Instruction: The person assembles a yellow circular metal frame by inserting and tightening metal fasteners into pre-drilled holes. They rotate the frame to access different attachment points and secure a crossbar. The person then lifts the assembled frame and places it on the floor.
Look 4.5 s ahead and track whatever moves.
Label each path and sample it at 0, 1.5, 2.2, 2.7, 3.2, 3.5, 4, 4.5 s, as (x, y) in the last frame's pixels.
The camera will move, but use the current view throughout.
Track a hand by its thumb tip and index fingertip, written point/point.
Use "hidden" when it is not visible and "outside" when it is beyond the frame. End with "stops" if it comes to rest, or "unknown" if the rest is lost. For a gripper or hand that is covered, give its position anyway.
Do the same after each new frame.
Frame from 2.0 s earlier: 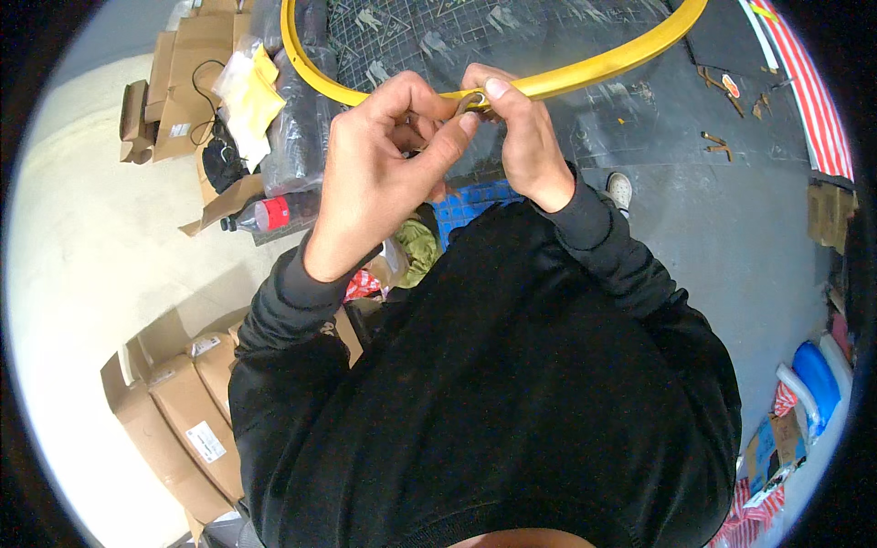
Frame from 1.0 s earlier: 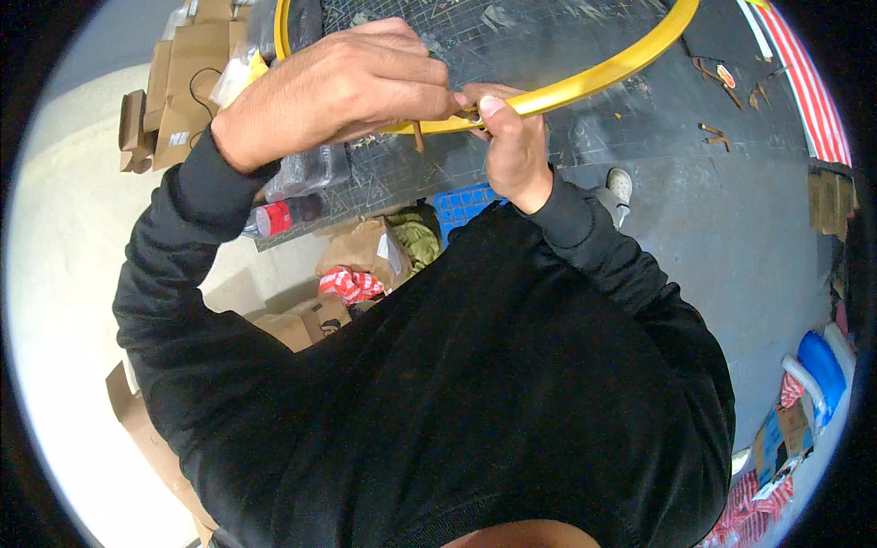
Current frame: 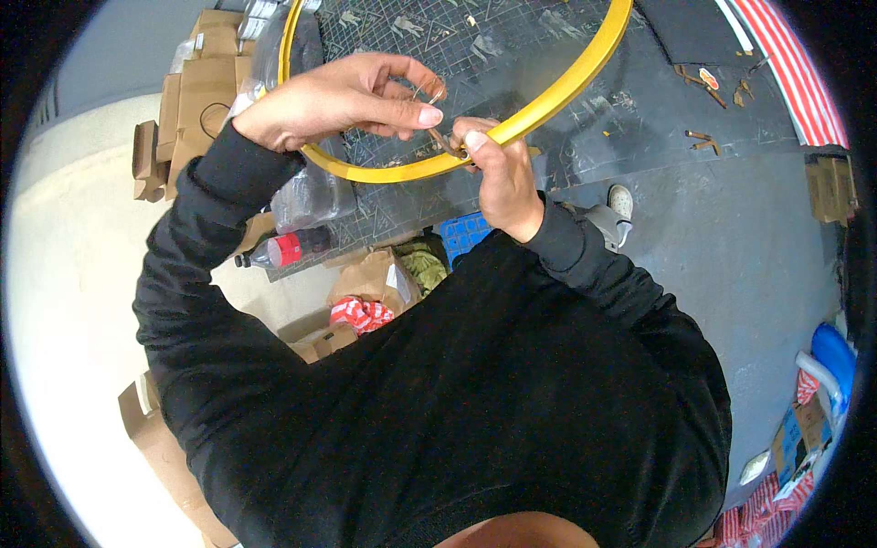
yellow circular metal frame with legs: (513, 127) (520, 110) (530, 107) (515, 119) (519, 111) (528, 107) (524, 106) (518, 108)
rusty hex keys on a ring: (434, 121) (483, 129) (483, 199) (444, 187) (433, 177) (439, 180) (423, 173) (427, 163)
left hand: (437, 122)/(442, 100) (459, 149)/(483, 113) (455, 198)/(481, 165) (476, 179)/(430, 144) (450, 179)/(435, 166) (459, 188)/(442, 180) (446, 186)/(430, 173) (448, 172)/(427, 170)
right hand: (469, 129)/(472, 157) (483, 119)/(443, 130) (478, 114)/(453, 119) (477, 125)/(449, 141) (478, 110)/(462, 137) (485, 108)/(469, 138) (478, 107)/(463, 142) (480, 109)/(464, 150)

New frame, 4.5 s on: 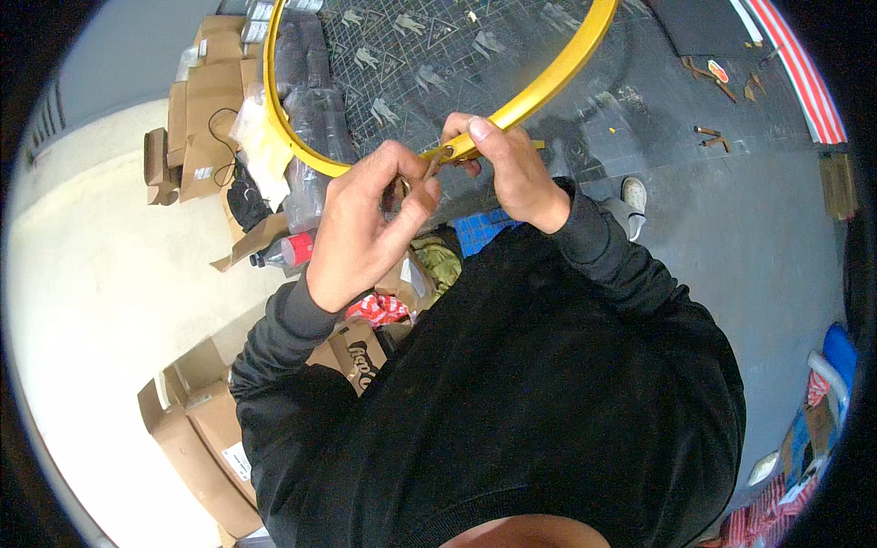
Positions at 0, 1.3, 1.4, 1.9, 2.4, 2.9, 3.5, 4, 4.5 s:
yellow circular metal frame with legs: (510, 115) (516, 120) (519, 118) (517, 117) (534, 95) (535, 105) (570, 72) (546, 46) (536, 58)
rusty hex keys on a ring: (418, 178) (436, 147) (435, 146) (422, 102) (436, 112) (442, 114) (496, 106) (529, 111) (535, 143)
left hand: (438, 187)/(418, 184) (422, 165)/(422, 142) (414, 162)/(410, 143) (427, 154)/(435, 100) (457, 120)/(440, 101) (467, 129)/(432, 126) (488, 124)/(510, 87) (485, 154)/(533, 126) (486, 166)/(536, 154)
right hand: (469, 120)/(459, 158) (463, 124)/(464, 160) (468, 119)/(461, 157) (456, 140)/(459, 163) (490, 107)/(450, 128) (477, 116)/(447, 139) (540, 70)/(456, 94) (544, 57)/(454, 99) (542, 53)/(472, 92)

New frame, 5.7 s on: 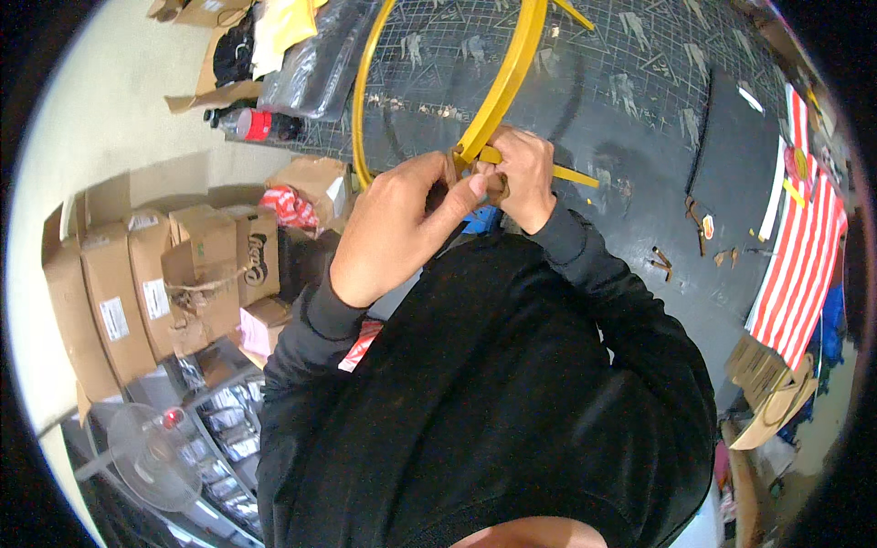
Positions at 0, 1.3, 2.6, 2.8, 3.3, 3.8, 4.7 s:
yellow circular metal frame with legs: (480, 132) (325, 131) (295, 105) (288, 100) (297, 83) (310, 82) (311, 73)
rusty hex keys on a ring: (449, 185) (271, 145) (261, 140) (246, 123) (268, 88) (277, 101) (249, 100)
left hand: (482, 186)/(441, 193) (240, 133)/(284, 129) (238, 121)/(262, 114) (232, 116)/(257, 116) (263, 106)/(278, 88) (269, 87)/(301, 87) (275, 144)/(256, 137)
right hand: (474, 157)/(471, 139) (337, 64)/(317, 45) (270, 84)/(274, 55) (269, 85)/(277, 57) (284, 86)/(309, 56) (308, 84)/(312, 53) (294, 64)/(323, 41)

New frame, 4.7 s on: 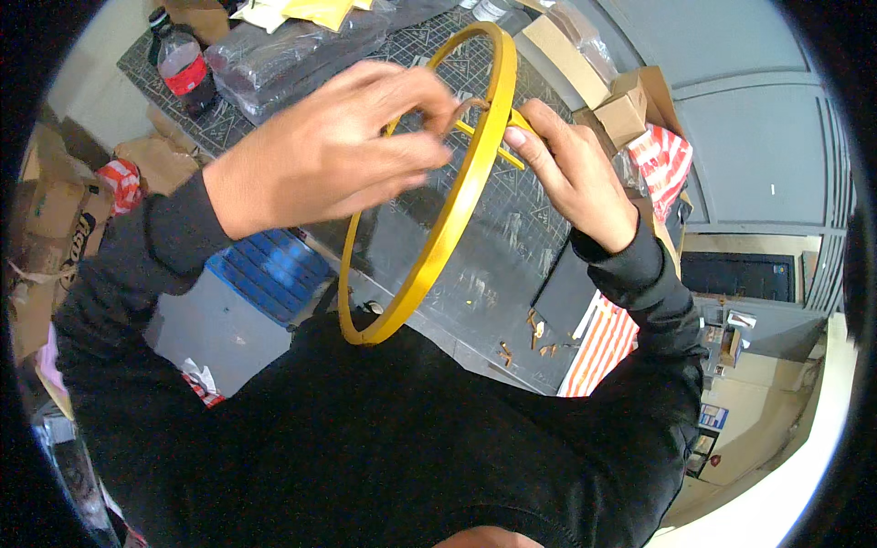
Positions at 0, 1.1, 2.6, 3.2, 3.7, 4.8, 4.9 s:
yellow circular metal frame with legs: (484, 144) (477, 157) (470, 162) (467, 169) (483, 168) (488, 174) (499, 165)
rusty hex keys on a ring: (456, 116) (489, 77) (486, 88) (468, 163) (453, 140) (505, 159) (511, 162)
left hand: (413, 177)/(428, 161) (493, 127)/(499, 101) (474, 137)/(471, 111) (455, 203)/(464, 162) (427, 138)/(458, 127) (508, 156)/(552, 142) (465, 196)/(515, 199)
right hand: (506, 137)/(514, 133) (495, 164)/(517, 146) (491, 179)/(519, 164) (494, 192)/(518, 173) (500, 190)/(523, 169) (510, 182)/(530, 162) (513, 182)/(532, 161)

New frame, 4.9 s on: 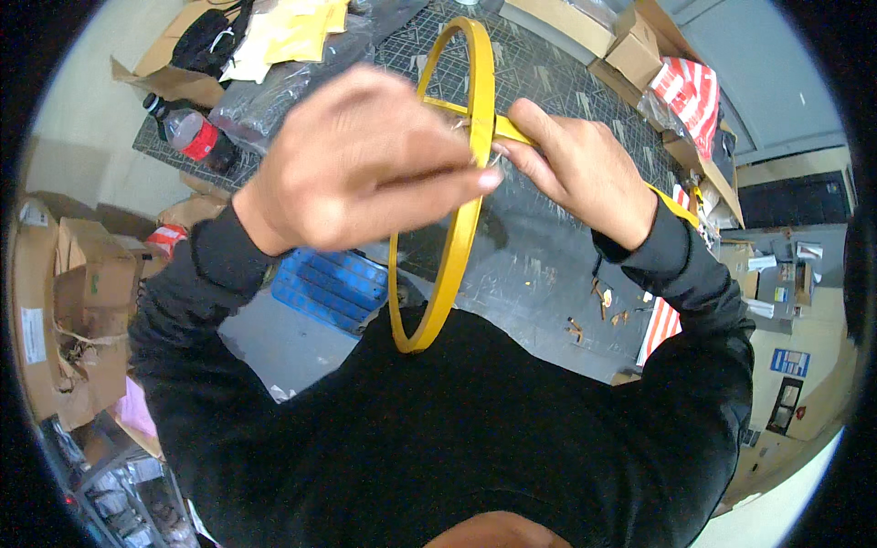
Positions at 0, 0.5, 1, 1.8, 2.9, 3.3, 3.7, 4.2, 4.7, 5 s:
yellow circular metal frame with legs: (481, 144) (475, 155) (468, 146) (465, 153) (466, 155) (465, 151) (470, 151) (455, 153) (476, 166) (473, 172)
rusty hex keys on a ring: (469, 140) (452, 170) (438, 118) (422, 97) (427, 179) (430, 187) (433, 170) (416, 156) (428, 127) (424, 118)
left hand: (437, 187)/(481, 175) (443, 195)/(437, 151) (405, 114)/(422, 91) (445, 123)/(423, 82) (427, 186)/(422, 171) (445, 198)/(427, 187) (446, 191)/(434, 178) (411, 177)/(410, 154) (413, 125)/(417, 94) (453, 138)/(456, 158)
right hand: (498, 157)/(516, 129) (495, 164)/(515, 139) (486, 163)/(509, 138) (480, 172)/(510, 148) (482, 170)/(508, 150) (481, 185)/(488, 130) (479, 186)/(455, 69) (449, 195)/(449, 85) (461, 212)/(475, 95) (462, 206)/(477, 84)

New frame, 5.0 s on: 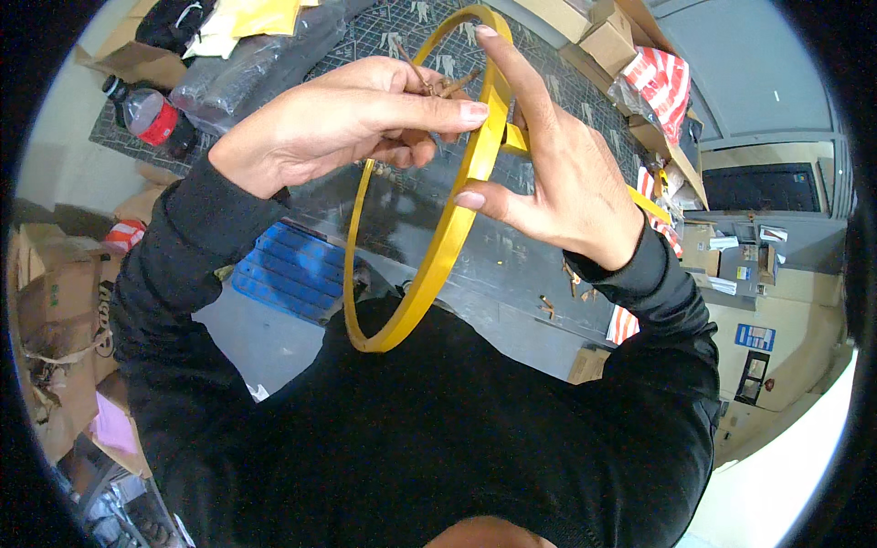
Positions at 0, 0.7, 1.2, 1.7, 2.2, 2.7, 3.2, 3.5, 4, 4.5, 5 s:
yellow circular metal frame with legs: (484, 148) (501, 150) (461, 166) (502, 148) (512, 132) (569, 132) (585, 148) (589, 156) (590, 161) (589, 164) (582, 167)
rusty hex keys on a ring: (436, 88) (438, 111) (377, 128) (448, 113) (510, 127) (461, 113) (521, 92) (522, 131) (522, 155) stops
left hand: (471, 110)/(463, 133) (477, 127)/(465, 126) (439, 149)/(405, 127) (503, 127)/(471, 117) (545, 127)/(514, 114) (528, 76)/(504, 65) (569, 88)/(557, 84) (566, 131)/(558, 140) (561, 138)/(565, 179) (562, 142)/(566, 171) (564, 149)/(557, 158)
right hand: (469, 183)/(492, 58) (543, 150)/(536, 120) (467, 214)/(490, 119) (509, 170)/(518, 101) (517, 150)/(528, 84) (553, 164)/(553, 98) (567, 181)/(578, 115) (569, 186)/(577, 120) (570, 190)/(575, 131) (567, 199)/(574, 136) (564, 198)/(573, 139)

